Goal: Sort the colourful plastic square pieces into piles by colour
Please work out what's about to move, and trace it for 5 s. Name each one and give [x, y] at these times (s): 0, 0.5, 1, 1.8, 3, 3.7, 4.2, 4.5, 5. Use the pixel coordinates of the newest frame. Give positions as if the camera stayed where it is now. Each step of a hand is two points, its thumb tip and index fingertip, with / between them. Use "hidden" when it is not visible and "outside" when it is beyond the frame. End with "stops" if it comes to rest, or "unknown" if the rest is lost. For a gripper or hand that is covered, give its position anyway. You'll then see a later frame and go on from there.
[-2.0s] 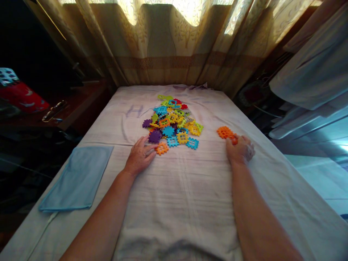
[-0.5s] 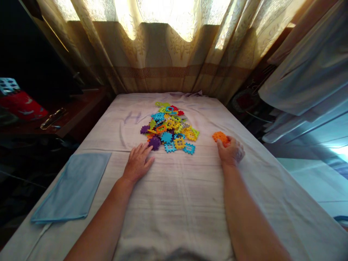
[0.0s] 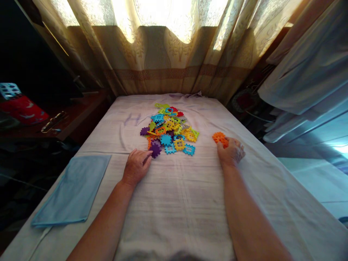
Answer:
solid purple square piece: [156, 149] [157, 151] [160, 162] stops
orange lattice square piece: [161, 131] [161, 131] [161, 131] [161, 131] [226, 139] [223, 139] hidden hidden hidden
orange window square piece: [150, 144] [150, 144] [150, 144] [150, 144] [150, 144] [150, 144] [149, 144] [150, 142] [221, 134]
left hand: [150, 158]/[153, 154] [156, 162]/[156, 150] [153, 158]/[156, 157] [152, 157]/[153, 152] [151, 158]/[152, 152] [147, 156]/[151, 153] [143, 153]/[147, 150] [143, 152]/[146, 148] [146, 154]/[148, 151]
right hand: [220, 143]/[224, 138] [210, 142]/[209, 137] [162, 150]/[154, 146] [165, 137]/[162, 132] [237, 139]/[236, 139] [186, 137]/[185, 138] [150, 151]/[154, 145] [150, 149]/[152, 141] [215, 137]/[222, 134]

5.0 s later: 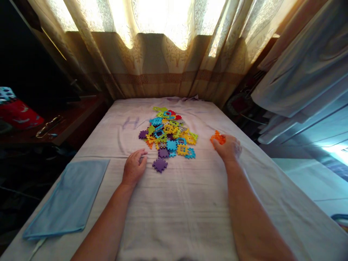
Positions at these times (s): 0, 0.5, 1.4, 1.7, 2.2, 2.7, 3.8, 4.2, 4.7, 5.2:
solid purple square piece: [160, 165] [160, 165] [169, 164] [154, 162] [150, 162] hidden [142, 160] [141, 160] [136, 160] [136, 160]
orange window square piece: [219, 137] [224, 143] hidden hidden hidden hidden hidden hidden hidden hidden
orange toothed square piece: [151, 144] [151, 144] hidden hidden [161, 147] [157, 149] [213, 137] [215, 140] hidden hidden
left hand: [145, 157]/[147, 154] [146, 157]/[147, 152] [171, 169]/[172, 157] [156, 164]/[157, 156] [154, 161]/[153, 150] [150, 160]/[149, 153] [145, 159]/[144, 152] [144, 159]/[144, 152] [138, 154]/[138, 152] [137, 154]/[138, 151]
right hand: [213, 140]/[219, 136] [223, 141]/[228, 137] [197, 140]/[193, 138] [178, 147]/[174, 144] [159, 152]/[157, 149] [159, 151]/[158, 150] [219, 133]/[217, 134] [221, 135]/[220, 133] [164, 139]/[161, 137] [149, 142]/[151, 134]

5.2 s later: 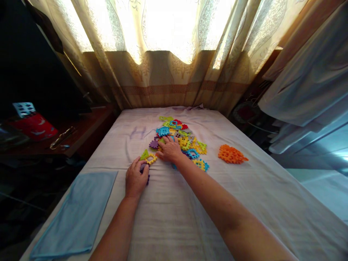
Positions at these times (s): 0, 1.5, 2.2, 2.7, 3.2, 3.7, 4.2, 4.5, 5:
orange open-frame square piece: hidden hidden [158, 147] [216, 140] [231, 152] [232, 153] hidden hidden hidden
orange square piece: hidden [163, 156] [163, 156] [163, 156] [163, 156] [163, 156] [161, 157] [162, 153] [228, 150]
right hand: [156, 152]/[158, 144] [164, 145]/[159, 141] [159, 146]/[160, 146] [221, 139]/[219, 140] [242, 146]/[240, 146] [196, 148]/[193, 148] [159, 160]/[162, 157] [162, 152]/[162, 154] [234, 145]/[232, 145]

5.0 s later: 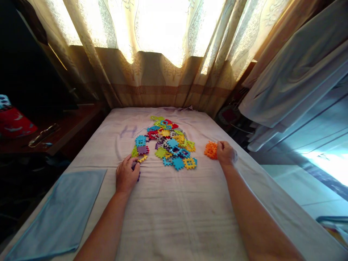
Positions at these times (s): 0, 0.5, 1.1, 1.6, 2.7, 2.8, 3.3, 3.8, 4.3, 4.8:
pile of orange square pieces: [212, 151] [212, 147] [205, 131] [203, 125] [207, 128] stops
blue window square piece: hidden hidden [195, 165] [195, 165] hidden hidden [181, 166] [181, 170] [191, 162] [199, 162]
left hand: [136, 164]/[137, 160] [136, 164]/[137, 160] [136, 165]/[136, 162] [136, 166]/[135, 163] [153, 171]/[148, 160] [156, 176]/[153, 163] [154, 180]/[155, 169] [153, 185]/[154, 174] stops
right hand: [218, 144]/[217, 144] [202, 151]/[210, 143] [200, 133]/[207, 129] [198, 126]/[205, 123] [159, 148]/[160, 142] [164, 148]/[163, 142] [184, 170]/[179, 163] [180, 177]/[176, 167] [192, 167]/[190, 156] [199, 164]/[199, 157]

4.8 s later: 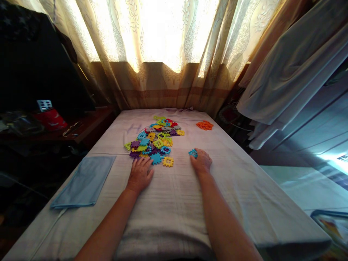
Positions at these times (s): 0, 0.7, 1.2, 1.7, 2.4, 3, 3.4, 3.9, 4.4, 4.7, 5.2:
solid blue square piece: [157, 158] [157, 158] [161, 160] [161, 160] [194, 148] stops
blue open-frame square piece: [165, 150] [165, 150] [165, 150] [165, 150] [165, 150] [165, 150] [165, 150] [165, 149] [166, 150] [166, 148] [195, 143]
left hand: [151, 169]/[153, 161] [154, 171]/[158, 163] [155, 171]/[159, 164] [154, 172]/[159, 164] [156, 167]/[156, 157] [155, 164]/[155, 159] [153, 164]/[152, 165] stops
right hand: [192, 155]/[193, 149] [165, 165]/[163, 158] [163, 164]/[163, 156] [161, 165]/[162, 159] [195, 153]/[198, 149] [192, 153]/[191, 149] [170, 155]/[170, 151] [168, 154]/[167, 152] [168, 155]/[166, 153] [171, 153]/[168, 152] [198, 148]/[196, 147]

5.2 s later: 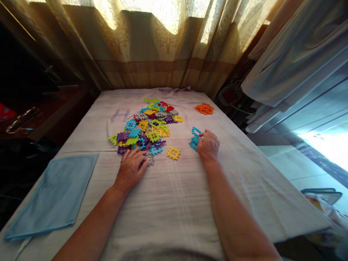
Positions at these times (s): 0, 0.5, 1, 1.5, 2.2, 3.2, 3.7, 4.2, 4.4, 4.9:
blue lattice square piece: [156, 150] [156, 150] [156, 150] [155, 151] [160, 146] [196, 138] [196, 138] [196, 138] [196, 138] hidden
blue frame square piece: hidden hidden hidden hidden hidden hidden hidden [161, 143] [161, 142] [183, 136]
left hand: [146, 162]/[146, 164] [146, 162]/[146, 163] [147, 162]/[146, 163] [147, 162]/[147, 163] [147, 162]/[147, 163] [147, 162]/[147, 164] [148, 163]/[150, 154] stops
right hand: [200, 138]/[197, 136] [204, 140]/[201, 138] [163, 151]/[160, 150] [158, 155]/[158, 153] [163, 151]/[163, 149] [176, 143]/[174, 140] [161, 148]/[159, 150] [161, 143]/[161, 143] [162, 143]/[162, 144] [189, 138]/[188, 139]

